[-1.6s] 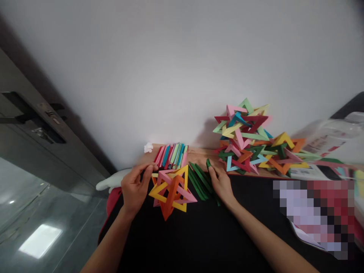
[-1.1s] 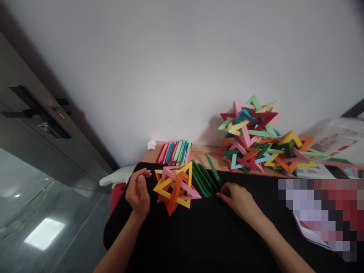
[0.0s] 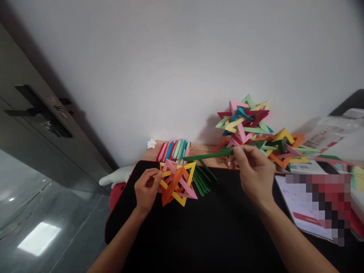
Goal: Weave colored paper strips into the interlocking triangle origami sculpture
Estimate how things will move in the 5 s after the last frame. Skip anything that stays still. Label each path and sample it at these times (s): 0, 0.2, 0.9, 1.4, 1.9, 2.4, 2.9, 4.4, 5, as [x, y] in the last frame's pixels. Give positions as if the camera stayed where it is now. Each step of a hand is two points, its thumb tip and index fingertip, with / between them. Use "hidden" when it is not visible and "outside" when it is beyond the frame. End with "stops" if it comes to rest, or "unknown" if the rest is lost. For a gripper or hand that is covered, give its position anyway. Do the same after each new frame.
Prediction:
pink, yellow and orange origami star: [177, 183] [176, 179] [173, 173] [174, 154] [177, 157] [178, 153] [180, 147] [187, 175] [174, 163]
green folded paper strip: [209, 155] [201, 146] [208, 165] [224, 186] [226, 180] [218, 170] [220, 164] [212, 190] [210, 187]
left hand: [161, 174]/[162, 175] [162, 165]/[162, 167] [176, 151]/[174, 155] [164, 136]/[163, 138] [171, 138]/[168, 139] [167, 152]/[162, 153] [166, 149]/[166, 150] [191, 165]/[185, 157] [179, 154]/[170, 155]
right hand: [235, 151]/[233, 153] [232, 133]/[227, 138] [206, 138]/[202, 138] [202, 150]/[200, 150] [198, 147]/[202, 153] [195, 145]/[200, 150] [199, 139]/[203, 144] [189, 150]/[192, 159] [194, 146]/[196, 154]

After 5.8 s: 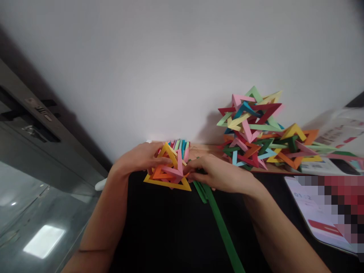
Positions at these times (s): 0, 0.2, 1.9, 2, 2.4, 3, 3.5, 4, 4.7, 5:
pink, yellow and orange origami star: [168, 169] [171, 169] [164, 145] [166, 147] [170, 145] [166, 168] [179, 174] [180, 187] [185, 185] [178, 186]
green folded paper strip: [222, 227] [220, 213] [202, 212] [199, 206] [197, 202] [219, 208] [187, 177] [190, 165] [192, 163] [180, 172]
right hand: [192, 175]/[186, 179] [193, 168]/[189, 172] [183, 165]/[188, 165] [184, 164]/[190, 163] [188, 159]/[193, 162] [199, 166]/[204, 169] [202, 150]/[202, 150] [205, 136]/[202, 133] [202, 138]/[194, 130] [188, 146]/[182, 140]

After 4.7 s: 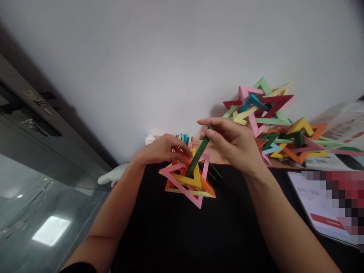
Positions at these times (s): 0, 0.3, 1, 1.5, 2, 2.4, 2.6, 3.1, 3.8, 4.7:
pink, yellow and orange origami star: [189, 179] [182, 180] [171, 186] [171, 188] [174, 188] [174, 186] [174, 184] [174, 181] [173, 175] [173, 169]
green folded paper strip: [197, 157] [184, 166] [168, 174] [163, 175] [162, 179] [163, 176] [163, 175] [164, 170] hidden hidden
green folded paper strip: [216, 172] [216, 172] [216, 172] [216, 172] [216, 172] [216, 172] [209, 163] [208, 157] hidden [171, 136]
left hand: [187, 161]/[192, 159] [180, 159]/[189, 155] [165, 163]/[181, 143] [172, 165]/[177, 155] [174, 174]/[173, 165] [175, 175]/[170, 167] [173, 173]/[170, 165] [174, 169]/[173, 161] [175, 151]/[176, 151] [175, 142]/[173, 143]
right hand: [207, 131]/[199, 123] [193, 140]/[185, 134] [181, 160]/[174, 159] [175, 157]/[171, 159] [189, 150]/[182, 150] [207, 157]/[206, 159] [207, 157]/[207, 157] [203, 153]/[202, 149] [174, 133]/[166, 118] [169, 134]/[161, 129]

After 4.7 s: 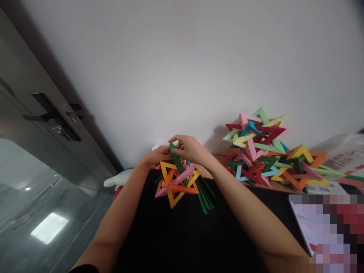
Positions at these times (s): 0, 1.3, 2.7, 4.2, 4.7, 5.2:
pink, yellow and orange origami star: [177, 183] [174, 199] [176, 198] stops
green folded paper strip: [178, 162] [185, 194] [187, 192] [187, 189] [188, 190] [189, 191]
left hand: [181, 158]/[179, 158] [175, 175]/[172, 172] [177, 174]/[176, 174] [179, 175]/[177, 178] [180, 175]/[176, 177] [180, 174]/[175, 170]
right hand: [176, 150]/[169, 145] [176, 176]/[173, 173] [179, 173]/[178, 170] [180, 178]/[179, 174] [178, 179]/[179, 176] [178, 178]/[180, 170]

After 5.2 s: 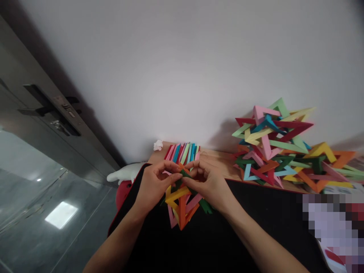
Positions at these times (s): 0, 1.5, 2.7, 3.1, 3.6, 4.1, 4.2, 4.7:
pink, yellow and orange origami star: [182, 202] [181, 202] [184, 203] [181, 204] [178, 204] [177, 204] [175, 203] [174, 203]
green folded paper strip: [177, 184] hidden hidden hidden hidden hidden hidden [157, 213]
green folded paper strip: [195, 193] [185, 208] [178, 203] [176, 204] [171, 208] [165, 210] [163, 208] [167, 192]
left hand: [184, 175]/[180, 170] [180, 175]/[179, 168] [178, 179]/[174, 159] [177, 185]/[171, 169] [176, 182]/[174, 163] [177, 182]/[178, 164] [177, 182]/[178, 164] [173, 182]/[177, 165]
right hand: [183, 179]/[185, 170] [196, 188]/[196, 190] [183, 224]/[180, 218] [179, 226]/[184, 216] [195, 227]/[190, 232] [209, 175]/[210, 177] [206, 174]/[207, 176] [203, 169]/[207, 173]

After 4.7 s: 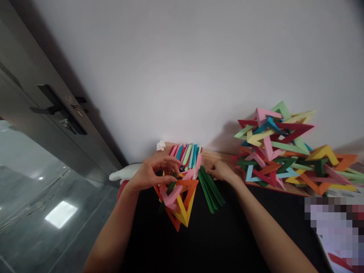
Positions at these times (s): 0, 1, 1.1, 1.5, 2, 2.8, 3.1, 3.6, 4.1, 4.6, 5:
pink, yellow and orange origami star: [177, 199] [179, 193] [178, 192] [177, 190] [176, 193] [178, 195] [179, 197] [182, 198] [183, 198] stops
green folded paper strip: [161, 207] [159, 194] [159, 193] [157, 189] [156, 192] [162, 197] [165, 197] [176, 183] stops
green folded paper strip: [214, 185] hidden hidden hidden [172, 179] [180, 176] [189, 182] [198, 180] [197, 179] [200, 180] [199, 181]
left hand: [177, 179]/[180, 163] [178, 177]/[183, 164] [179, 175]/[185, 162] [178, 173]/[181, 161] [178, 171]/[179, 164] [180, 169]/[183, 157] [181, 172]/[182, 159] [182, 172]/[182, 161] [183, 172]/[182, 162] [185, 173]/[185, 162] [185, 174]/[187, 161]
right hand: [205, 170]/[209, 173] [209, 155]/[205, 138] [208, 155]/[204, 135] [184, 162]/[176, 147] [173, 168]/[159, 156] [178, 174]/[176, 173] [183, 176]/[183, 177] [186, 171]/[185, 176] [186, 174]/[186, 178] [189, 175]/[182, 168] [189, 175]/[183, 171]

